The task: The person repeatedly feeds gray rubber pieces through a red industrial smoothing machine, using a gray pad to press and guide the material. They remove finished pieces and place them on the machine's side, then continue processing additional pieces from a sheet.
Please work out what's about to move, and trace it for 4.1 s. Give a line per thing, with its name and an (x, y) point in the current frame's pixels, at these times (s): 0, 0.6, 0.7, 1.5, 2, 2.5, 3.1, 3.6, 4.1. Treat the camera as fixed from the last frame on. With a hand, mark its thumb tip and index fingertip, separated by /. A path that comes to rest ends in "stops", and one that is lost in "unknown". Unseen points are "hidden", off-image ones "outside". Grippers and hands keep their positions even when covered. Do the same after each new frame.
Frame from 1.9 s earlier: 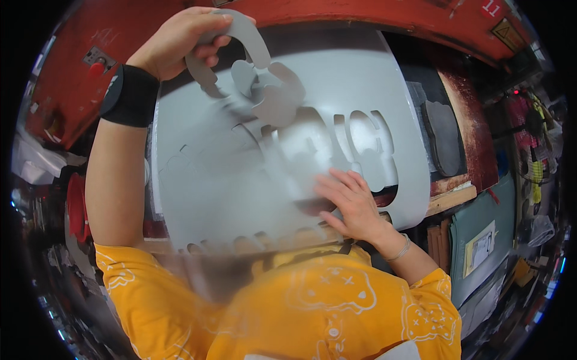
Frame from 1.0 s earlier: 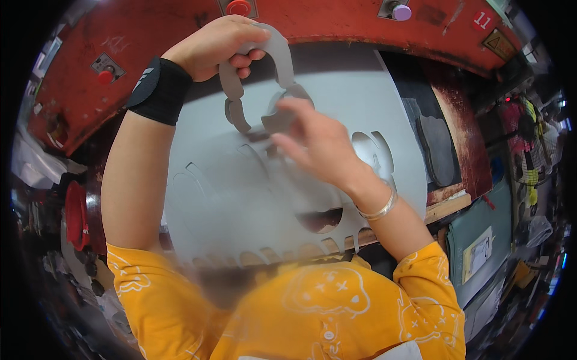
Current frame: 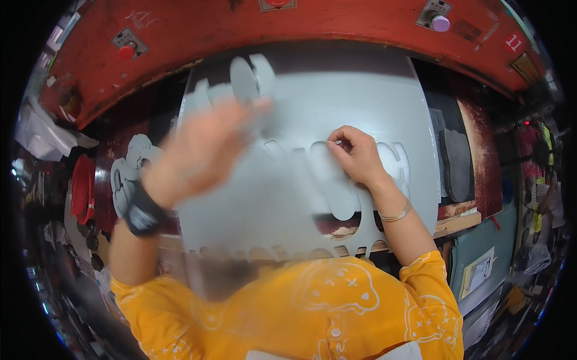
large gray rubber sheet: (298, 148) (281, 141) (274, 140) (294, 141) (276, 152) (248, 148) (268, 139) (272, 139) (280, 134)
bunch of gray U-shaped rubber cutouts: (239, 90) (274, 177) (270, 171) (247, 143) (141, 83) (225, 184) (208, 175) (81, 112) (115, 158)
left hand: (241, 143)/(271, 110) (291, 222)/(307, 193) (284, 214)/(300, 185) (240, 101)/(260, 116) (129, 46)/(154, 46) (248, 233)/(242, 202) (204, 170)/(219, 166) (70, 87)/(80, 95) (104, 142)/(108, 141)
right hand: (331, 143)/(334, 141) (338, 140)/(340, 138) (341, 138)/(341, 130) (289, 214)/(279, 211) (291, 226)/(281, 214) (256, 228)/(249, 227) (226, 221)/(211, 211) (231, 226)/(227, 221) (302, 184)/(296, 170)

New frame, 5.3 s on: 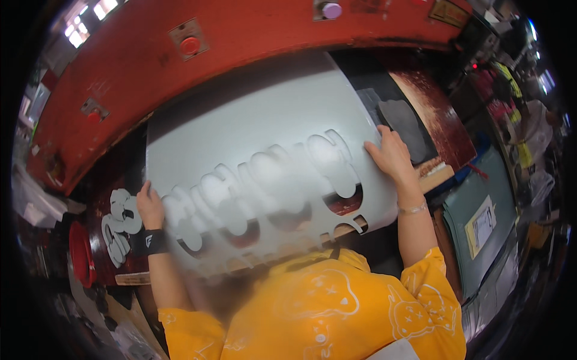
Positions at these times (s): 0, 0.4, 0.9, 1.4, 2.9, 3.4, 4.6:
large gray rubber sheet: (261, 157) (268, 159) (249, 161) (227, 179) (221, 165) (220, 181) (256, 195)
dark gray die pad: (403, 124) (403, 124) (398, 119) (185, 168) (176, 171) (186, 176) hidden
dark red sliding press table with wooden edge: (131, 256) (131, 256) (131, 256) (131, 256) (131, 256) (132, 258) (142, 269)
left hand: (151, 190)/(147, 181) (162, 228)/(159, 214) (171, 240)/(169, 221) (178, 235)/(173, 214) (179, 238)/(174, 217) (207, 259)/(203, 253) (200, 240)/(198, 242)
right hand: (369, 142)/(380, 130) (404, 164)/(412, 155) (403, 142)/(403, 119) (219, 199)/(207, 168) (199, 209)/(186, 177) (295, 103)/(310, 73) (403, 103)/(430, 88)

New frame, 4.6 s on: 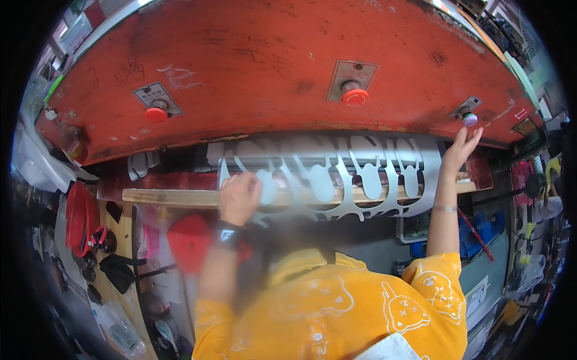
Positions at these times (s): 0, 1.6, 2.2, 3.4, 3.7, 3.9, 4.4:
large gray rubber sheet: (329, 162) (318, 221) (315, 213) (334, 161) (331, 167) (326, 184) (322, 210)
dark gray die pad: hidden (296, 186) (309, 177) (336, 153) (345, 145) (345, 145) (344, 173)
dark red sliding press table with wooden edge: (176, 184) (179, 256) (181, 250) (182, 184) (185, 194) (183, 207) (177, 247)
left hand: (258, 182)/(254, 183) (271, 285)/(265, 286) (271, 277)/(264, 280) (259, 181)/(253, 186) (260, 195)/(254, 198) (260, 221)/(253, 223) (263, 278)/(256, 279)
right hand: (460, 127)/(476, 125) (316, 224)/(315, 187) (337, 206)/(339, 176) (361, 206)/(366, 187) (362, 216)/(365, 196) (348, 185)/(359, 159) (348, 218)/(347, 183)

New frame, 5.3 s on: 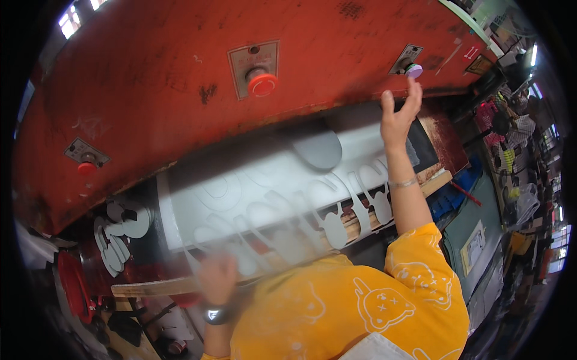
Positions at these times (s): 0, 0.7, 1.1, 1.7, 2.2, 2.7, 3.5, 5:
large gray rubber sheet: (279, 189) (292, 195) (293, 196) (300, 225) (307, 239) (311, 242) (329, 265) (326, 270)
dark gray die pad: (317, 147) hidden hidden (311, 182) (370, 196) (376, 195) hidden (374, 213)
dark red sliding press table with wooden edge: (149, 265) (152, 278) (155, 280) (166, 304) (178, 324) (177, 325) (178, 333) outside
left hand: (229, 256)/(225, 259) (222, 248)/(217, 249) (223, 247)/(218, 249) (251, 302)/(247, 306) (269, 331)/(266, 335) (267, 326)/(263, 329) (258, 320)/(254, 322) (265, 328)/(262, 330)
right hand: (382, 92)/(409, 78) (403, 165)/(404, 168) (402, 180)/(406, 183) (320, 217)/(326, 176) (379, 231)/(377, 202) (394, 198)/(404, 172) (446, 210)/(463, 194) (426, 241)/(423, 236)

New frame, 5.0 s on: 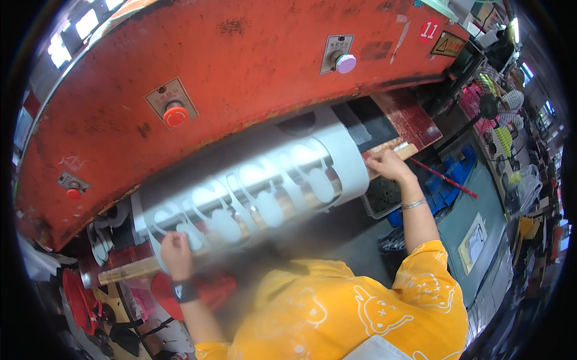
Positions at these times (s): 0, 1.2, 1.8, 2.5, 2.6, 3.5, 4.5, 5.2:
large gray rubber sheet: (252, 184) (268, 223) (291, 228) (292, 209) (294, 218) (280, 223) (285, 227) (286, 246)
dark gray die pad: (298, 123) (402, 174) (406, 180) stops
bunch of gray U-shaped rubber cutouts: hidden (349, 211) (349, 211) (355, 222) (339, 211) (287, 246) (243, 208) (248, 208)
dark red sliding press table with wooden edge: (126, 254) (150, 326) stops
left hand: (181, 234)/(179, 238) (168, 312)/(159, 300) (254, 290)/(252, 282) (329, 206)/(336, 201) (301, 184)/(311, 182) (318, 280)/(327, 257) (228, 161)/(243, 168) (234, 154)/(251, 161)
right hand: (368, 159)/(368, 159) (405, 201)/(408, 178) (409, 230)/(403, 215) (364, 246)/(360, 232) (356, 258)/(350, 243) (359, 254)/(353, 241) (317, 288)/(299, 268) (293, 227)/(296, 212)

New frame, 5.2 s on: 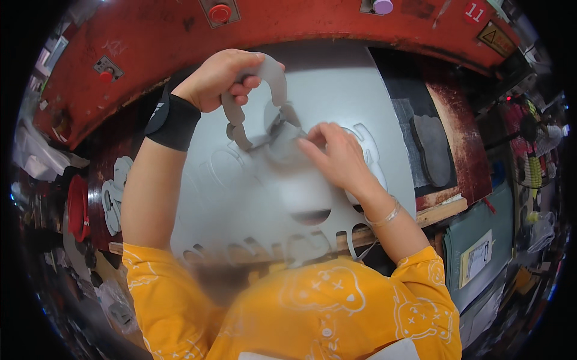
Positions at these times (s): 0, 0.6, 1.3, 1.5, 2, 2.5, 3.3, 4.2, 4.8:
large gray rubber sheet: (293, 166) (289, 157) (282, 155) (282, 155) (282, 155) (264, 150) (255, 151) (255, 161) (256, 183)
bunch of gray U-shaped rubber cutouts: (263, 103) (262, 104) (247, 84) (251, 85) (247, 88) (173, 56) (222, 182) (178, 134) (178, 128)
left hand: (263, 54)/(279, 69) (251, 57)/(262, 69) (227, 31)/(246, 41) (243, 34)/(261, 49) (236, 38)/(254, 53) (151, 38)/(175, 26) (262, 226)/(273, 194) (174, 91)/(193, 94) (174, 88)/(195, 87)
right hand: (306, 148)/(313, 136) (304, 152)/(312, 153) (312, 162)/(316, 159) (291, 121)/(291, 107) (282, 128)/(281, 116) (300, 143)/(300, 130) (307, 247)/(298, 229) (271, 230)/(257, 202) (216, 155)/(232, 157)

